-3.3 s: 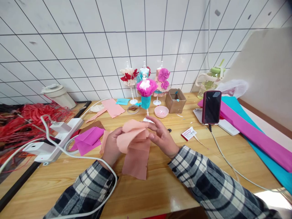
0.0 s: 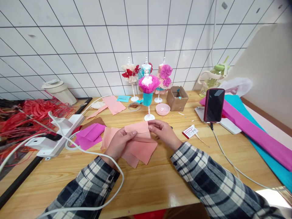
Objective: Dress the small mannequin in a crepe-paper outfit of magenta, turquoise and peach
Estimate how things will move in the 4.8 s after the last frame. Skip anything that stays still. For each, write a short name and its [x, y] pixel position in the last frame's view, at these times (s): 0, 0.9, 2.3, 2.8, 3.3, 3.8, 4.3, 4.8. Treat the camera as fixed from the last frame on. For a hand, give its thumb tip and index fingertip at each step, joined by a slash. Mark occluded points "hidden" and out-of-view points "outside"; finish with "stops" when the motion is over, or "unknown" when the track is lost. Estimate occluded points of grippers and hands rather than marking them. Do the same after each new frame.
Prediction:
black metal tweezers: [162, 130] [156, 130] [150, 133] [150, 135] stops
left hand: [137, 131]/[140, 126] [137, 132]/[138, 125] [141, 133]/[139, 126] [141, 133]/[140, 126] [141, 133]/[140, 126] [141, 133]/[139, 125] [142, 134]/[141, 128] [146, 138]/[142, 130]
right hand: [149, 127]/[147, 123] [155, 126]/[159, 136] [153, 128]/[154, 133] stops

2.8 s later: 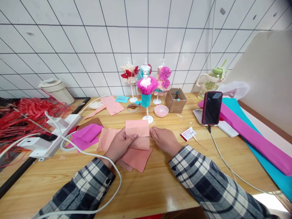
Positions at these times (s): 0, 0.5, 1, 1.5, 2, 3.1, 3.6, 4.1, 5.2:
small peach crepe paper sheet: hidden hidden hidden hidden hidden hidden hidden [137, 125] [130, 123]
left hand: [139, 135]/[138, 128] [139, 135]/[138, 128] [138, 134]/[137, 127] [140, 136]/[139, 129] [143, 140]/[140, 132] [143, 141]/[136, 138] [143, 140]/[138, 134] [143, 138]/[142, 135] [144, 141]/[143, 132]

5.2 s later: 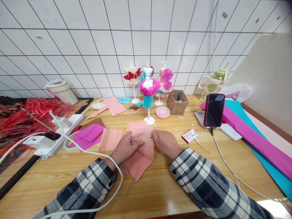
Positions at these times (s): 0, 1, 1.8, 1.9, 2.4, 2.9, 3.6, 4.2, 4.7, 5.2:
left hand: [145, 142]/[144, 133] [145, 143]/[142, 131] [145, 144]/[139, 124] [145, 144]/[138, 123] [144, 142]/[135, 121] stops

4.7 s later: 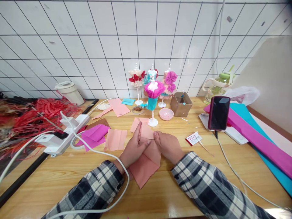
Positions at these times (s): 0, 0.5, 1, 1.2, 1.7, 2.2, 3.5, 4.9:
peach crepe paper piece: [146, 134] [146, 134] [146, 135] [146, 135] [146, 136] [147, 137] [148, 139] [146, 141]
left hand: [149, 141]/[140, 122] [149, 141]/[139, 122] [148, 142]/[139, 123] [149, 142]/[139, 123] [148, 141]/[138, 123] [149, 142]/[148, 130] [149, 142]/[150, 137] [151, 143]/[152, 143]

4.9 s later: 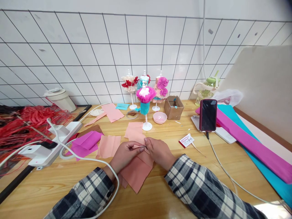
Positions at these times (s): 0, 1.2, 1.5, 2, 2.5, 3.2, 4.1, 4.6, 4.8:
left hand: [144, 148]/[145, 148] [144, 148]/[144, 149] [143, 147]/[143, 147] [142, 145]/[142, 145] [143, 147]/[143, 147] [143, 148]/[147, 148] [139, 145]/[143, 143] stops
right hand: [145, 140]/[147, 147] [147, 140]/[148, 144] [147, 140]/[147, 143] [149, 138]/[149, 143] [147, 139]/[148, 144] [145, 140]/[146, 144] [144, 138]/[145, 141] stops

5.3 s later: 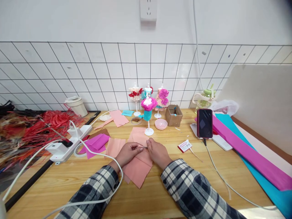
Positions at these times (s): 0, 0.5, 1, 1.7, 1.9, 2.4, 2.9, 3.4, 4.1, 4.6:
black metal tweezers: [146, 148] [145, 148] [145, 147] hidden hidden hidden hidden hidden [149, 142] hidden
left hand: [144, 148]/[145, 149] [145, 150]/[146, 149] [145, 149]/[146, 148] [145, 150]/[146, 150] [145, 152]/[146, 150] [145, 151]/[145, 151] [145, 152]/[145, 153] [146, 153]/[146, 154] [142, 146]/[143, 146] [139, 143]/[140, 142]
right hand: [148, 142]/[149, 145] [147, 143]/[149, 146] [146, 142]/[147, 145] [145, 144]/[147, 146] [145, 143]/[146, 146] [145, 144]/[147, 147] [145, 144]/[146, 147] [145, 145]/[146, 148] [152, 137]/[151, 141] [154, 137]/[154, 133]

